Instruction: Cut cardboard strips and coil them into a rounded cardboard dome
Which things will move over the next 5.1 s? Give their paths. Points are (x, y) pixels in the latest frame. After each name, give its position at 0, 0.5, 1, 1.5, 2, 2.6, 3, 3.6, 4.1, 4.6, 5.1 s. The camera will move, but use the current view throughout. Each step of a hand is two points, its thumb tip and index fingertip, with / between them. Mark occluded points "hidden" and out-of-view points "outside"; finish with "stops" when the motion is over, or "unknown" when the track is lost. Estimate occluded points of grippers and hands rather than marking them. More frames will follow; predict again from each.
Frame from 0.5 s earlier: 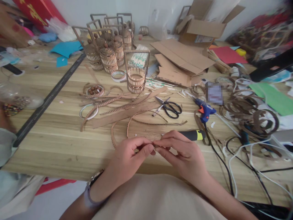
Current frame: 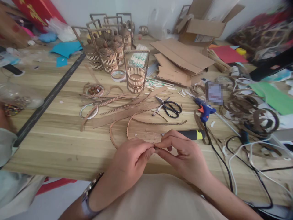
corrugated cardboard strip: (155, 147) (155, 147) (155, 145) (155, 150) (152, 147) (154, 152) (151, 144) (152, 150) (154, 162) (154, 152) (157, 155)
left hand: (153, 148)/(157, 153) (155, 147)/(159, 149) (154, 146)/(156, 146) (157, 153)/(158, 152) (153, 147)/(155, 151) (156, 151)/(155, 155) (149, 145)/(151, 149) (152, 149)/(151, 156) (159, 160)/(152, 167) (154, 150)/(149, 158) (156, 152)/(156, 158)
right hand: (156, 146)/(154, 149) (158, 145)/(151, 146) (158, 145)/(150, 143) (159, 153)/(153, 152) (158, 148)/(153, 148) (156, 155)/(153, 151) (156, 146)/(153, 145) (157, 153)/(152, 150) (156, 163)/(152, 161) (158, 153)/(153, 151) (159, 154)/(156, 153)

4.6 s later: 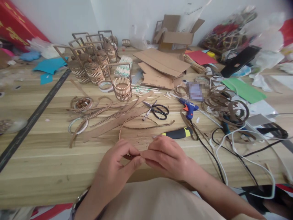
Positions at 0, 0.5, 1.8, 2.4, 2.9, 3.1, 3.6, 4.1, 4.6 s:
corrugated cardboard strip: (142, 157) (146, 160) (138, 147) (147, 151) (147, 152) (146, 150) (148, 157) (147, 152) (148, 154)
left hand: (143, 155)/(139, 164) (145, 157)/(146, 163) (137, 146)/(138, 146) (145, 148)/(143, 158) (146, 150)/(146, 157) (145, 148)/(143, 157) (149, 155)/(149, 162) (148, 151)/(146, 158) (148, 152)/(148, 158)
right hand: (146, 157)/(141, 157) (147, 158)/(144, 158) (140, 146)/(136, 145) (149, 148)/(146, 152) (148, 153)/(146, 152) (148, 150)/(145, 149) (148, 159)/(146, 155) (150, 153)/(146, 152) (148, 154)/(145, 152)

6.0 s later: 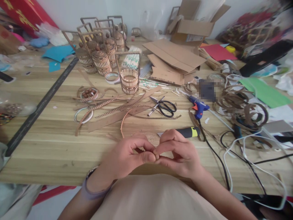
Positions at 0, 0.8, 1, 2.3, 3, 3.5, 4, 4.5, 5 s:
corrugated cardboard strip: (156, 156) (157, 157) (157, 156) (154, 149) (154, 148) (159, 156) (158, 153) (157, 152) (160, 158)
left hand: (158, 155)/(156, 161) (159, 156)/(158, 162) (158, 155)/(158, 161) (155, 149)/(154, 155) (155, 147)/(155, 152) (159, 154)/(159, 159) (157, 151)/(159, 156) (157, 151)/(158, 154) (160, 155)/(157, 160)
right hand: (156, 159)/(154, 155) (157, 161)/(155, 155) (155, 159)/(154, 155) (157, 150)/(153, 150) (158, 150)/(154, 148) (159, 157)/(157, 152) (161, 154)/(157, 151) (158, 151)/(155, 150) (159, 159)/(156, 154)

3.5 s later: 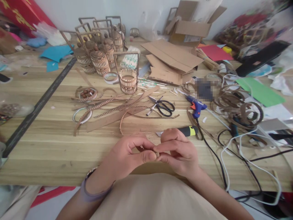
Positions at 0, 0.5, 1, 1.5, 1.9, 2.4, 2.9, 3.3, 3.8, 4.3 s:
corrugated cardboard strip: (157, 154) (156, 151) (156, 151) (158, 156) (154, 147) (158, 158) (154, 147) (159, 156) (153, 146) (159, 156)
left hand: (157, 152)/(158, 158) (156, 150)/(157, 154) (155, 149)/(156, 153) (158, 154)/(155, 159) (155, 148)/(153, 150) (161, 155)/(154, 161) (156, 149)/(156, 150) (160, 154)/(159, 157) (154, 146)/(157, 146) (160, 156)/(159, 158)
right hand: (157, 155)/(155, 151) (159, 152)/(155, 150) (156, 150)/(153, 148) (157, 157)/(154, 152) (154, 148)/(151, 144) (157, 160)/(154, 154) (157, 149)/(151, 144) (161, 156)/(157, 153) (158, 145)/(153, 143) (160, 156)/(155, 153)

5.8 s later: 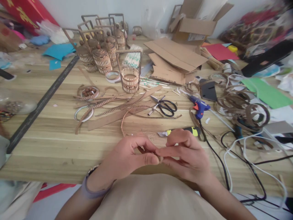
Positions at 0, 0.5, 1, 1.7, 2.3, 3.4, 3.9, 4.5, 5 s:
corrugated cardboard strip: (159, 158) (159, 154) (159, 158) (155, 150) (158, 157) (158, 153) (158, 158) (155, 152) (160, 159)
left hand: (163, 157)/(157, 160) (161, 153)/(159, 157) (163, 158)/(156, 161) (159, 152)/(157, 152) (163, 158)/(158, 159) (159, 153)/(160, 152) (161, 162)/(160, 157) (159, 157)/(160, 151) (163, 162)/(161, 160)
right hand: (161, 154)/(156, 153) (157, 153)/(155, 151) (157, 156)/(156, 154) (160, 149)/(154, 148) (158, 156)/(155, 153) (158, 151)/(155, 150) (157, 156)/(157, 154) (159, 151)/(155, 150) (156, 157)/(154, 155)

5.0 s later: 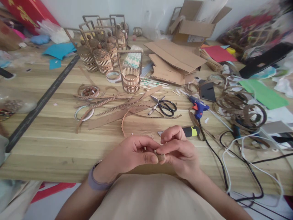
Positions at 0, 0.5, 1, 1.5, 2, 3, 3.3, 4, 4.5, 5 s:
corrugated cardboard strip: (161, 157) (155, 148) (157, 152) (156, 149) (158, 156) (160, 158) (161, 160) (157, 150) (153, 142) (151, 139)
left hand: (163, 160)/(162, 158) (153, 149)/(156, 151) (155, 153)/(152, 156) (158, 152)/(157, 154) (158, 157)/(154, 161) (164, 160)/(158, 160) (167, 162)/(162, 163) (157, 151)/(159, 144) (152, 144)/(160, 140) (151, 140)/(156, 135)
right hand: (157, 155)/(155, 153) (159, 142)/(156, 147) (160, 148)/(155, 150) (156, 148)/(153, 146) (155, 155)/(155, 153) (160, 156)/(157, 153) (159, 162)/(155, 156) (154, 155)/(156, 154) (151, 146)/(151, 146) (152, 141)/(148, 139)

